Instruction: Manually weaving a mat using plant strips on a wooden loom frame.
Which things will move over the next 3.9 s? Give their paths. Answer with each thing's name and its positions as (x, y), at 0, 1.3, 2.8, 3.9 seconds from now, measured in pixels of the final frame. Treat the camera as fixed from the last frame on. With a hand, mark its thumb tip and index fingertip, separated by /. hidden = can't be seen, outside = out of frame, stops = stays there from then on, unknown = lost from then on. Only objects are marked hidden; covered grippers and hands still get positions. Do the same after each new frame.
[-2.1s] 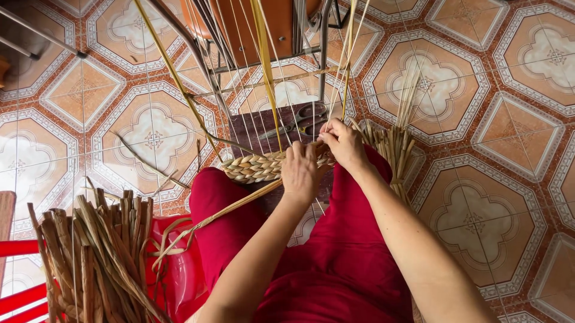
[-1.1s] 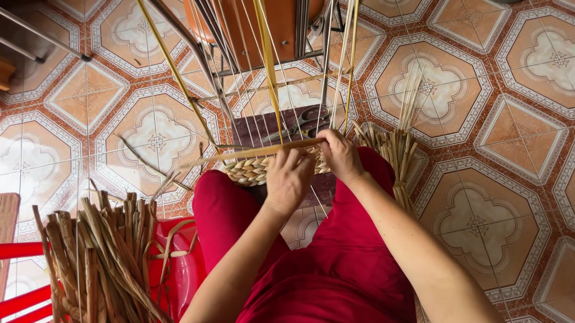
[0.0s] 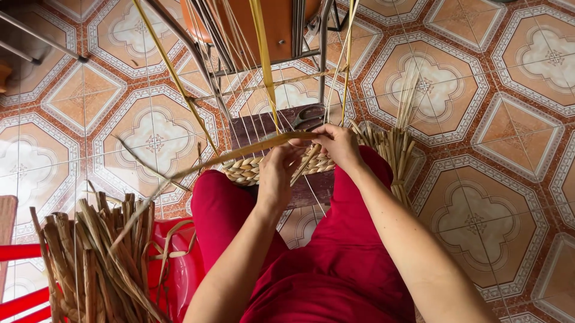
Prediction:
long tan plant strip: (225, 158) (225, 198) (232, 221) (219, 211)
pale beige plant strip: (304, 164) (297, 167) (347, 248) (234, 159)
left hand: (285, 145)/(299, 143) (287, 162)/(276, 151) (299, 155)/(297, 142) (281, 155)/(276, 159)
right hand: (316, 138)/(313, 136) (311, 142)/(313, 140) (304, 141)/(301, 142) (300, 144)/(297, 146)

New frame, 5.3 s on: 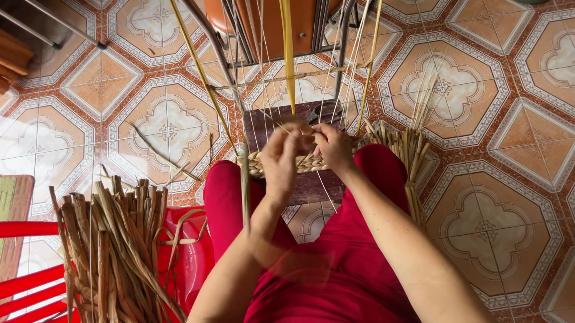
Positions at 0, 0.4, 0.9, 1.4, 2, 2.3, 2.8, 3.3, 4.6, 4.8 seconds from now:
long tan plant strip: (292, 127) (217, 194) (227, 182) (220, 186) (229, 193) (223, 205) (231, 200) (243, 193) (221, 209) (224, 206)
pale beige plant strip: (245, 188) hidden hidden hidden (277, 38) (176, 223) hidden hidden hidden hidden
left hand: (297, 134)/(304, 127) (297, 151)/(283, 126) (294, 158)/(286, 153) (293, 148)/(289, 143) (288, 133)/(286, 118) (266, 156)/(272, 154) (289, 164)/(283, 154) (164, 176)/(157, 169) (285, 161)/(283, 151) (300, 150)/(295, 139)
right hand: (315, 133)/(310, 133) (312, 141)/(305, 140) (310, 134)/(313, 135) (301, 143)/(303, 140) (307, 140)/(301, 138) (306, 139)/(302, 134) stops

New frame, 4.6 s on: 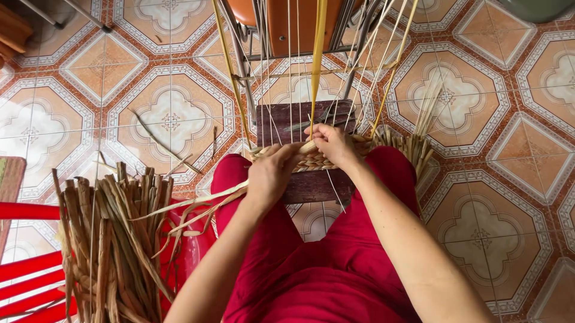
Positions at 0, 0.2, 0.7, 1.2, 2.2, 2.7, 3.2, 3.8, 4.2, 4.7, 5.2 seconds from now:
long tan plant strip: (226, 201) (231, 197) (233, 197) (234, 197) (201, 135) (218, 156) (213, 173) (213, 181) (225, 162) (219, 226) (219, 205)
pale green plant strip: (205, 198) (206, 199) (208, 197) (209, 196) (206, 200) (206, 208) (195, 209) (192, 188) (184, 136) (246, 188) (210, 200)
left hand: (298, 155)/(296, 145) (311, 146)/(307, 134) (307, 140)/(301, 140) (309, 137)/(308, 136) (296, 139)/(300, 131) (294, 142)/(287, 117) (282, 151)/(269, 149) (289, 149)/(275, 147) (291, 144)/(292, 143) (254, 152)/(278, 154) (277, 149)/(271, 143)
right hand: (315, 137)/(308, 132) (316, 135)/(310, 130) (315, 136)/(312, 131) (323, 135)/(316, 126) (309, 138)/(308, 138) (305, 138)/(304, 140) (303, 137)/(305, 136) (293, 149)/(293, 142) (299, 137)/(301, 139) (297, 137)/(297, 135) (297, 142)/(294, 138)

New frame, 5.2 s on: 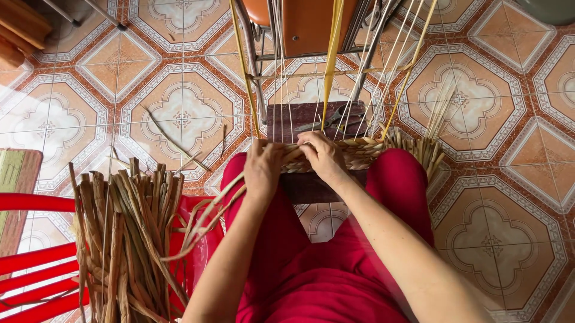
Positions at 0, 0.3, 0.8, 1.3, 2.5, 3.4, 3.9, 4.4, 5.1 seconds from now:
long tan plant strip: (225, 206) (229, 205) (208, 194) (204, 169) (211, 188) (212, 179) (219, 180) (214, 203) (220, 209)
pale green plant strip: (216, 201) (211, 192) (200, 206) (201, 206) (202, 229) (194, 135) (223, 144) (206, 206) (215, 201)
left hand: (283, 151)/(277, 145) (287, 162)/(292, 141) (277, 149)/(273, 153) (280, 131)/(273, 130) (260, 157)/(256, 155) (283, 153)/(277, 145) (260, 128)/(268, 133) (274, 153)/(263, 135) (279, 162)/(267, 158)
right hand: (303, 145)/(300, 141) (301, 136)/(303, 135) (295, 147)/(292, 143) (294, 143)/(297, 140) (293, 138)/(294, 137) (286, 140)/(289, 141) (294, 136)/(293, 134) (281, 150)/(279, 147) (282, 142)/(283, 141)

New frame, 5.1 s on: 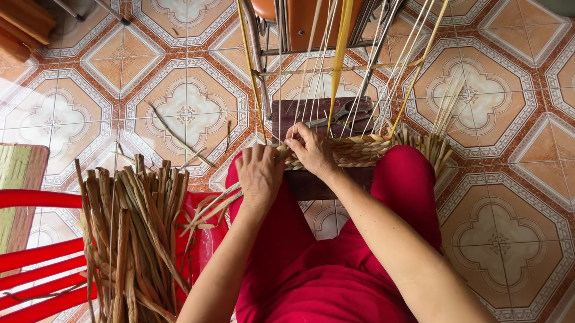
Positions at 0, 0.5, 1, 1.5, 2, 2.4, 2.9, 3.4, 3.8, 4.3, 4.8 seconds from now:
long tan plant strip: (225, 205) (267, 164) (215, 189) (191, 131) (220, 105) (236, 123) (219, 181) (221, 136) (268, 125) (256, 182) (219, 195)
pale green plant strip: (220, 196) (202, 192) (204, 188) (178, 153) (261, 164) (271, 159) (209, 218) (252, 138) (286, 75) (214, 152) (215, 130)
left hand: (284, 158)/(273, 154) (257, 155)/(252, 157) (267, 153)/(266, 144) (273, 143)/(272, 140) (249, 142)/(263, 138) (270, 150)/(256, 141) (271, 160)/(264, 149) (264, 148)/(256, 149) (264, 133)/(267, 122) (207, 146)/(220, 145) (273, 166)/(276, 161)
right hand: (287, 138)/(289, 137) (286, 136)/(288, 136) (291, 133)/(291, 133) (282, 138)/(284, 137) (280, 134)/(282, 136) (282, 145)/(274, 140) (280, 133)/(281, 132) (275, 137)/(278, 138) (277, 136)/(277, 134) (267, 135)/(267, 134) (246, 144)/(251, 142)

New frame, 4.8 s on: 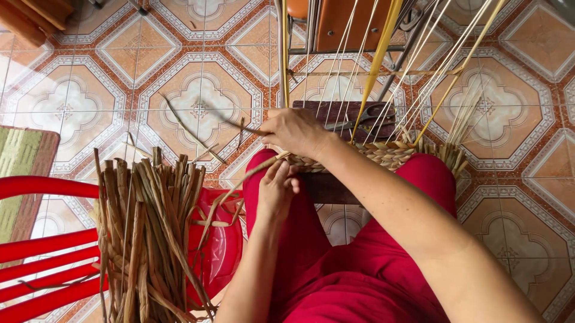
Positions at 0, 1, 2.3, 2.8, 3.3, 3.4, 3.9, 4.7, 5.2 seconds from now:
long tan plant strip: (234, 190) (301, 111) (311, 197) (316, 197) (322, 196) (322, 197) (358, 124) (341, 179) (322, 145)
pale green plant strip: (235, 124) (216, 129) (316, 162) (312, 114) (318, 141) (317, 140) (320, 140) (324, 141) (327, 141)
left hand: (289, 165)/(292, 160) (283, 144)/(289, 138) (293, 142)/(294, 139) (298, 137)/(295, 135) (300, 132)/(301, 132) (299, 131)/(300, 131) (307, 135)/(300, 136) (308, 135)/(307, 136) (309, 140)/(301, 133)
right hand: (265, 141)/(270, 139) (299, 134)/(301, 119) (305, 146)/(306, 134) (313, 145)/(317, 130) (333, 145)/(339, 141) (319, 158)/(328, 151) (324, 134)/(323, 137) (333, 146)/(340, 141) (337, 150)/(345, 150)

